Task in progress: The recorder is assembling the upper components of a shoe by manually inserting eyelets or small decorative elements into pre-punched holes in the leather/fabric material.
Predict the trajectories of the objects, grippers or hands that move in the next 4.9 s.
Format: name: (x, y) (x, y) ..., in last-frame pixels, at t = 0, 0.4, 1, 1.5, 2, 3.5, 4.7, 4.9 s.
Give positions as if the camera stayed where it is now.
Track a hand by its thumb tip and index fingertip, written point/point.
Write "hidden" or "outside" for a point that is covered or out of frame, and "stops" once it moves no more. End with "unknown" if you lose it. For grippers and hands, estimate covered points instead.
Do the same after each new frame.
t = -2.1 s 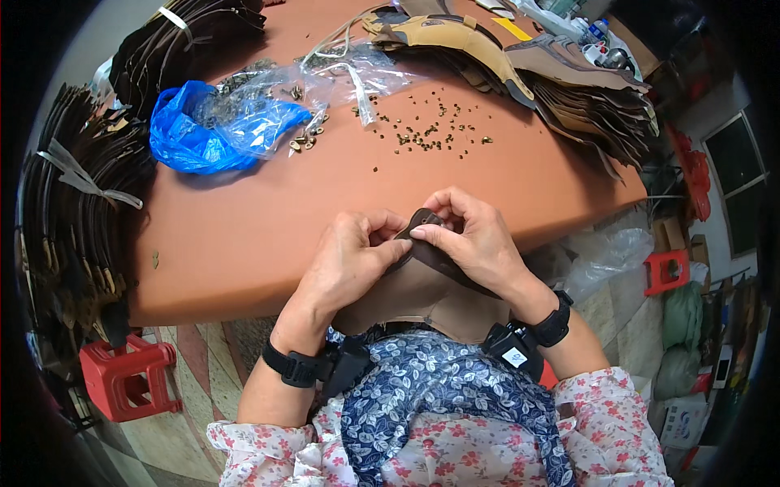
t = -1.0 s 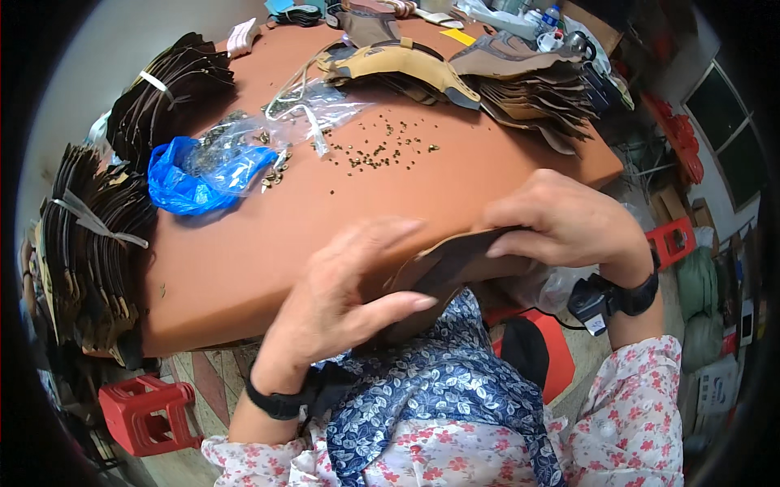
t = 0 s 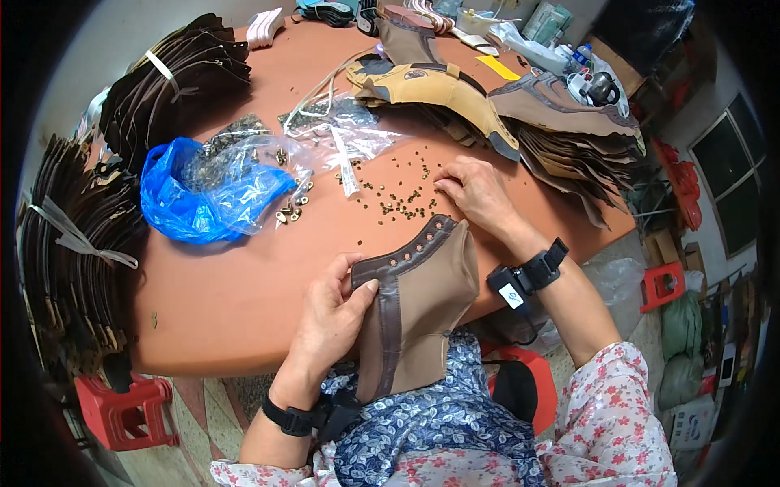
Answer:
brown leather shoe upper: (414, 304) (414, 305) (399, 334) (400, 337) (401, 340) (412, 307) (396, 340) (397, 340)
left hand: (373, 283)/(374, 263) (377, 281)/(382, 264) (379, 277)/(386, 265) (380, 277)/(388, 268) (380, 279)/(388, 270) stops
right hand: (441, 183)/(442, 178) (451, 173)/(455, 168) (394, 269)/(395, 261) (394, 269)/(393, 262) (395, 280)/(388, 270) (444, 169)/(446, 166) (384, 275)/(381, 264) (385, 275)/(381, 265)

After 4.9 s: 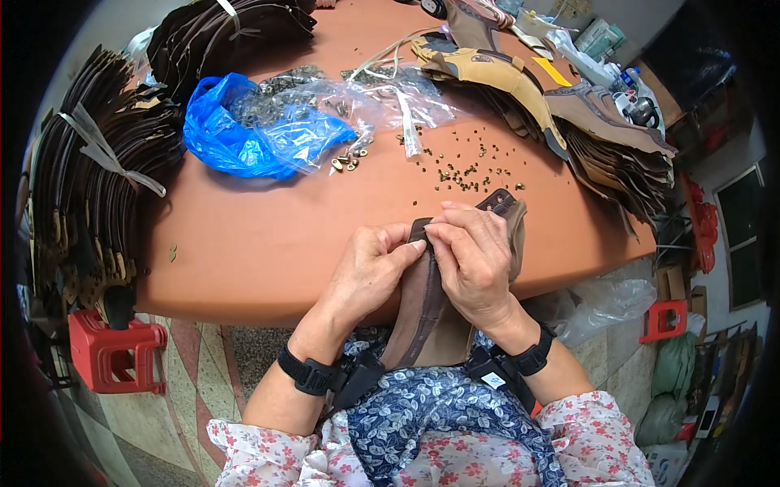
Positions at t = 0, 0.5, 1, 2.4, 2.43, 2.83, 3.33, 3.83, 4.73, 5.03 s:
brown leather shoe upper: (436, 307) (434, 311) (436, 311) (437, 303) (437, 303) (438, 303) (442, 296) (446, 301) (472, 323) (593, 221)
left hand: (419, 244)/(435, 241) (420, 244)/(435, 242) (415, 241)/(430, 223) (415, 232)/(415, 230) (415, 232)/(415, 231) (417, 232)/(418, 230) (416, 240)/(426, 232) (419, 247)/(421, 226) (432, 257)/(434, 246) (383, 240)/(363, 170)
right hand: (436, 239)/(437, 227) (434, 253)/(429, 239) (436, 251)/(431, 234) (437, 235)/(442, 229) (437, 235)/(442, 229) (433, 237)/(439, 232) (439, 228)/(443, 223) (431, 232)/(441, 229) (456, 266)/(472, 249) (604, 154)/(600, 149)

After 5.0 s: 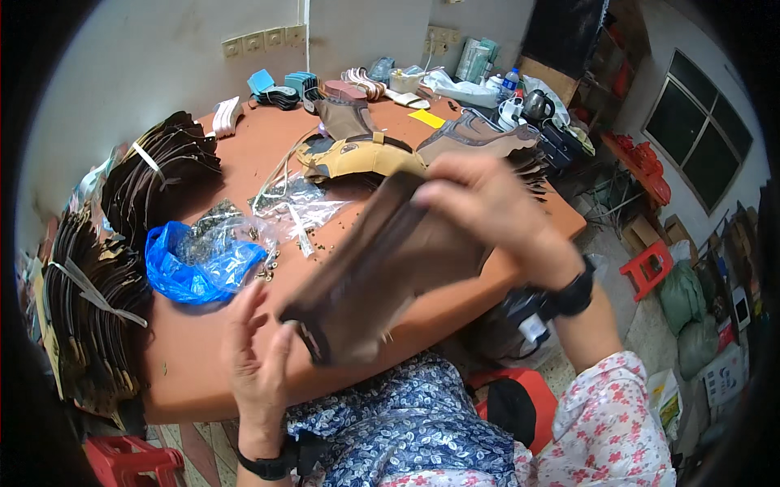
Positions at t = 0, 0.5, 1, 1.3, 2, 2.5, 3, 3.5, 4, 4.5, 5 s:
brown leather shoe upper: (388, 265) (482, 146) (471, 142) stops
brown leather shoe upper with tan lining: (363, 158) (363, 158) (363, 158) (354, 156) (402, 254) (360, 344) (376, 366) (400, 370) (394, 356) (394, 349) (389, 346)
left hand: (285, 325)/(257, 285) (310, 332)/(305, 319) (315, 337)/(310, 324) (321, 334)/(315, 323) (301, 312)/(300, 299) (328, 310)/(339, 300) (364, 343)/(370, 330) (384, 356)/(386, 351) (378, 335)/(383, 333) (369, 330)/(372, 336) (365, 328)/(367, 338)
right hand: (422, 196)/(425, 191) (524, 135)/(539, 129) (405, 163)/(415, 140) (392, 167)/(388, 140) (424, 273)/(407, 269) (449, 337)/(459, 339) outside outside (415, 319)/(413, 316) (402, 273)/(403, 276) (384, 254)/(385, 250)

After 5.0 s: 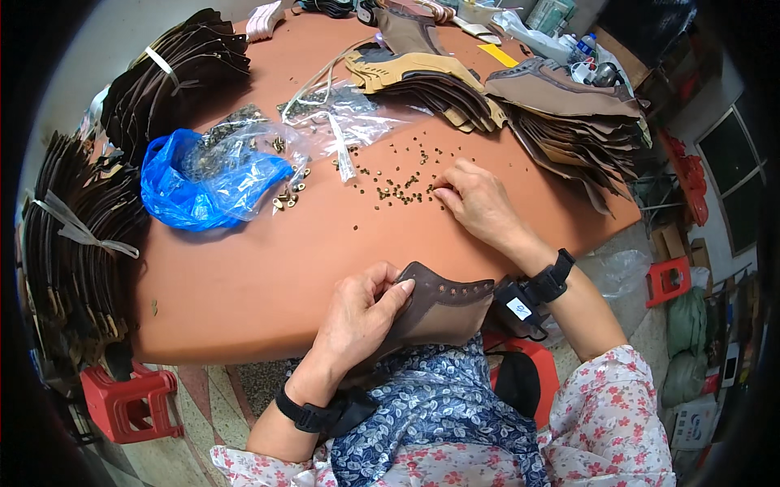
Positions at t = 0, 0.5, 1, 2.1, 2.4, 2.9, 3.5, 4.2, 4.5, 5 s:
brown leather shoe upper with tan lining: (435, 313) (437, 312) (439, 313) (439, 313) (443, 312) (422, 320) (413, 322) (438, 313) stops
left hand: (407, 282)/(406, 294) (408, 282)/(406, 294) (411, 282)/(410, 291) (408, 284)/(405, 294) (410, 281)/(408, 289) (412, 282)/(416, 280) (411, 282)/(416, 283) (406, 284)/(409, 288) stops
right hand: (440, 192)/(442, 188) (441, 187)/(444, 183) (446, 189)/(445, 186) (444, 187)/(445, 186) (448, 186)/(454, 184) (436, 278)/(441, 270) (428, 279)/(427, 269) (463, 211)/(456, 201) (448, 177)/(448, 173) (442, 172)/(447, 169)

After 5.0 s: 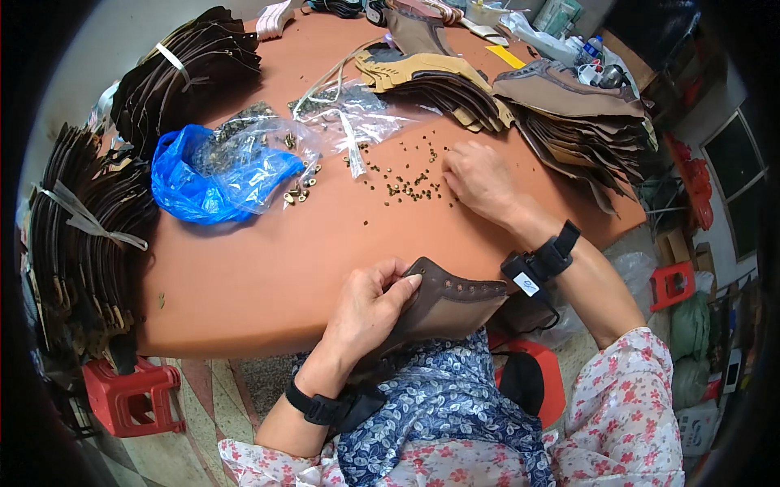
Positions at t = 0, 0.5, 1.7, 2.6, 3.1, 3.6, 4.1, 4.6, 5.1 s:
brown leather shoe upper with tan lining: (444, 308) (432, 312) (426, 320) (415, 343) (406, 288) (375, 336) (407, 320) (402, 316) (407, 313)
left hand: (414, 278)/(416, 282) (413, 275)/(419, 277) (414, 285)/(418, 279) (413, 304)/(415, 289) (232, 342)/(214, 276) (333, 315)/(337, 291) (372, 283)/(356, 235) (395, 267)/(383, 263) (399, 266)/(388, 265)
right hand: (449, 171)/(453, 168) (452, 281)/(452, 276) (436, 281)/(439, 278) (428, 311)/(430, 307) (574, 261)/(572, 253) (498, 303)/(494, 286) (423, 279)/(420, 275) (464, 205)/(459, 200) (437, 184)/(438, 181)

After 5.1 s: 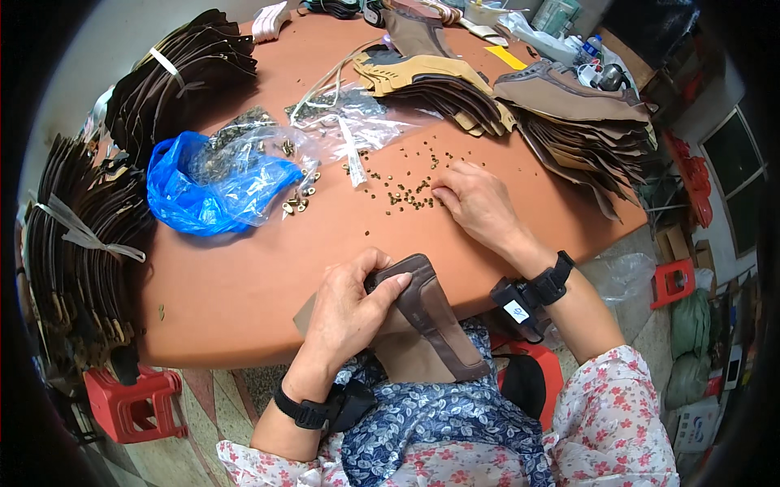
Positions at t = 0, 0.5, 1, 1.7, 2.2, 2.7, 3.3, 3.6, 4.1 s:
right hand: (440, 190)/(440, 187) (478, 206)/(483, 205) (493, 220)/(489, 214) (484, 224)/(486, 218) (484, 225)/(483, 221) (454, 270)/(463, 261) (434, 271)/(438, 264) (428, 277)/(430, 268) (421, 278)/(424, 273)

